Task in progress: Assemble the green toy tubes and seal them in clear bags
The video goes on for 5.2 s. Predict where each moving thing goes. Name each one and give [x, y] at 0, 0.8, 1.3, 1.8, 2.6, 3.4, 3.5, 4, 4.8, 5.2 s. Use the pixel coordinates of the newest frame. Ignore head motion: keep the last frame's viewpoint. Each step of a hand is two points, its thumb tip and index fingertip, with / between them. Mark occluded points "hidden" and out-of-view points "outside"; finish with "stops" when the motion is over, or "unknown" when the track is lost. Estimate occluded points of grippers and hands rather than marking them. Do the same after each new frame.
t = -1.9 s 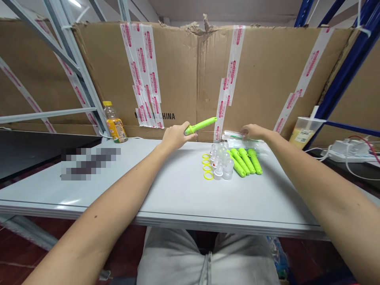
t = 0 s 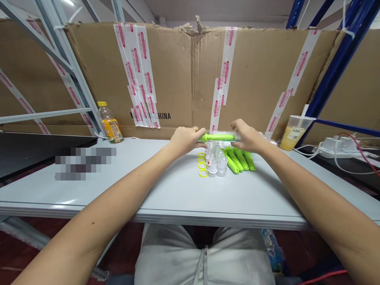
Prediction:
green toy tube with clear cap: [215, 138] [218, 135] [223, 132] [226, 135] [229, 136] [233, 139] [232, 139] [232, 136] [220, 164] [223, 169]
clear plastic bag with card: [230, 137] [226, 136] [223, 132] [226, 135] [227, 136] [228, 138] [228, 138] [228, 133] [221, 164] [224, 169]
left hand: [207, 148]/[200, 135] [209, 140]/[209, 132] [205, 136]/[206, 130] [209, 138]/[210, 130] [208, 139]/[208, 134] [215, 138]/[213, 134] [216, 140]/[213, 134] [207, 130]/[204, 128] [220, 134]/[219, 127] [221, 139]/[220, 133]
right hand: [234, 143]/[230, 130] [230, 141]/[227, 132] [232, 137]/[231, 130] [228, 140]/[227, 133] [227, 141]/[226, 133] [223, 143]/[223, 134] [224, 142]/[222, 134] [225, 137]/[227, 130] [218, 128]/[223, 131] [221, 131]/[224, 135]

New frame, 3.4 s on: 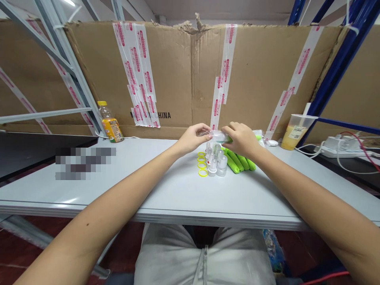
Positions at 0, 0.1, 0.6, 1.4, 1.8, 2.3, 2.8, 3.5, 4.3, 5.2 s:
green toy tube with clear cap: [233, 138] [232, 138] [232, 134] [219, 163] [223, 168] [226, 172] [223, 172] [221, 171] [224, 170] [223, 166]
clear plastic bag with card: [229, 137] [228, 137] [228, 132] [221, 163] [224, 168] [226, 172] [223, 172] [220, 172] [223, 171] [222, 166]
left hand: [215, 137]/[213, 133] [216, 139]/[213, 133] [207, 129]/[204, 127] [220, 133]/[219, 126] [221, 138]/[220, 132] [218, 135]/[217, 135] [216, 134]/[215, 132] [214, 136]/[216, 135] [221, 136]/[216, 135] [218, 129]/[213, 139]
right hand: [223, 142]/[223, 133] [224, 142]/[223, 133] [226, 137]/[227, 129] [218, 127]/[223, 130] [221, 130]/[224, 134] [225, 134]/[224, 136] [226, 136]/[227, 133] [226, 138]/[231, 137] [224, 134]/[225, 131] [224, 132]/[225, 137]

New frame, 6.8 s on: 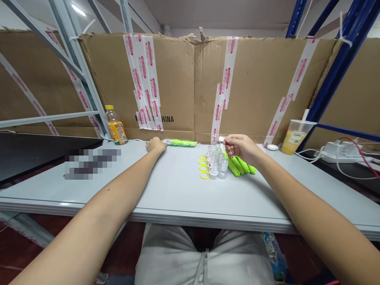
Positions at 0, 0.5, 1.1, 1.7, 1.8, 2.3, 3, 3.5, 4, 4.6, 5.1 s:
green toy tube: [251, 168] [251, 168] [251, 168] [250, 162] [249, 161] [254, 153] [230, 151] [229, 151] [234, 154] [236, 151] [235, 150]
yellow ring: [204, 176] [204, 176] [204, 176] [204, 176] [204, 176] [200, 175] [213, 139] [216, 140] [221, 138] stops
left hand: [168, 144]/[162, 142] [180, 145]/[180, 146] [179, 146]/[177, 147] [190, 144]/[188, 148] [197, 150]/[190, 153] [198, 178]/[193, 174] [216, 137]/[206, 135] [220, 139]/[211, 139] [222, 138]/[217, 141] [222, 140]/[220, 143] [223, 138]/[218, 136]
right hand: [224, 141]/[226, 144] [223, 141]/[226, 146] [234, 140]/[235, 144] [247, 155]/[252, 155] [246, 157]/[251, 156] [248, 147]/[253, 149] [221, 148]/[216, 141] [219, 143]/[220, 152] [220, 139]/[228, 151] [224, 136]/[229, 152] [220, 144]/[217, 149]

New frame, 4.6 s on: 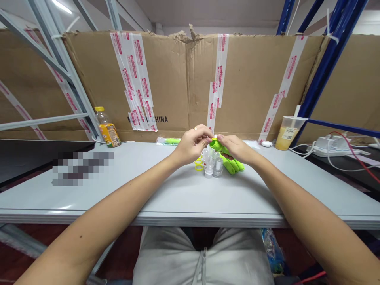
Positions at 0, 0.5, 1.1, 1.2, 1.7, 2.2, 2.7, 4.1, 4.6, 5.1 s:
green toy tube: [224, 151] [224, 149] [219, 148] [219, 148] [221, 150] [227, 146] [231, 143] [222, 149] [227, 147] [226, 150]
yellow ring: [214, 138] [214, 136] [212, 137] [212, 137] [213, 139] [214, 129] [219, 129] [213, 138] [216, 135] [215, 138]
left hand: [215, 140]/[213, 143] [216, 137]/[211, 136] [211, 134]/[208, 133] [212, 135]/[208, 133] [214, 140]/[208, 136] [210, 136]/[198, 130] [211, 141]/[202, 131] [210, 139]/[209, 121] [219, 144]/[218, 131] [222, 146]/[219, 137]
right hand: [216, 135]/[223, 151] [213, 143]/[211, 148] [212, 149]/[216, 139] [212, 149]/[217, 140] [213, 147]/[217, 140] [216, 132]/[225, 130] [222, 123]/[229, 127] [213, 145]/[220, 135] [220, 135]/[220, 135] [218, 138]/[219, 138]

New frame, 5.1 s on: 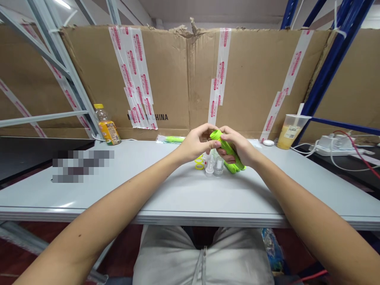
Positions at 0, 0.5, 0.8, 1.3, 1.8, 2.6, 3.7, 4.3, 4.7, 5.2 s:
green toy tube: [228, 149] [230, 149] [227, 149] [221, 141] [225, 145] [227, 145] [222, 147] [226, 148] [227, 146] [236, 139]
yellow ring: [217, 136] [220, 135] [216, 136] [214, 130] [216, 134] [217, 134] [213, 136] [215, 135] [216, 135] [229, 128]
left hand: [224, 144]/[220, 135] [222, 142]/[223, 132] [224, 144]/[223, 135] [218, 134]/[211, 131] [219, 139]/[217, 131] [219, 139]/[218, 130] [218, 135]/[213, 134] [220, 140]/[217, 132] [218, 138]/[216, 128] [213, 166]/[211, 160]
right hand: [220, 136]/[220, 137] [223, 134]/[222, 138] [220, 142]/[221, 138] [216, 135]/[216, 134] [219, 134]/[220, 146] [223, 131]/[220, 141] [213, 142]/[212, 148] [218, 137]/[220, 150] [220, 135]/[220, 146] [226, 127]/[228, 134]

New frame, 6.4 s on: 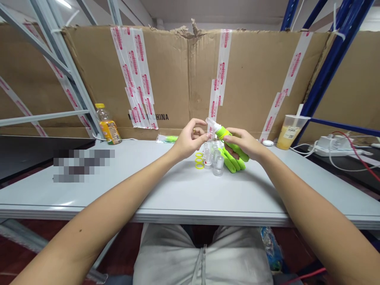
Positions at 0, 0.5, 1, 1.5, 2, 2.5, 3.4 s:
green toy tube: [233, 144] [238, 141] [237, 145] [231, 153] stops
yellow ring: [224, 134] [239, 129] [231, 134] [225, 145] [223, 145] stops
translucent white tip insert: [213, 125] [241, 111] [226, 123] [217, 140] [215, 141] [215, 145] [213, 142]
clear plastic cap: [218, 165] [219, 166] [201, 132] [204, 134] [209, 138] stops
left hand: [213, 137]/[207, 127] [222, 167]/[223, 158] [207, 131]/[200, 131] [208, 132]/[201, 130] [213, 139]/[206, 135] [214, 137]/[203, 144] [211, 148]/[214, 139]
right hand: [223, 138]/[222, 141] [241, 117]/[230, 119] [228, 130]/[225, 132] [217, 146]/[215, 145] [212, 152]/[214, 139] [212, 152]/[213, 146] [212, 150]/[216, 147]

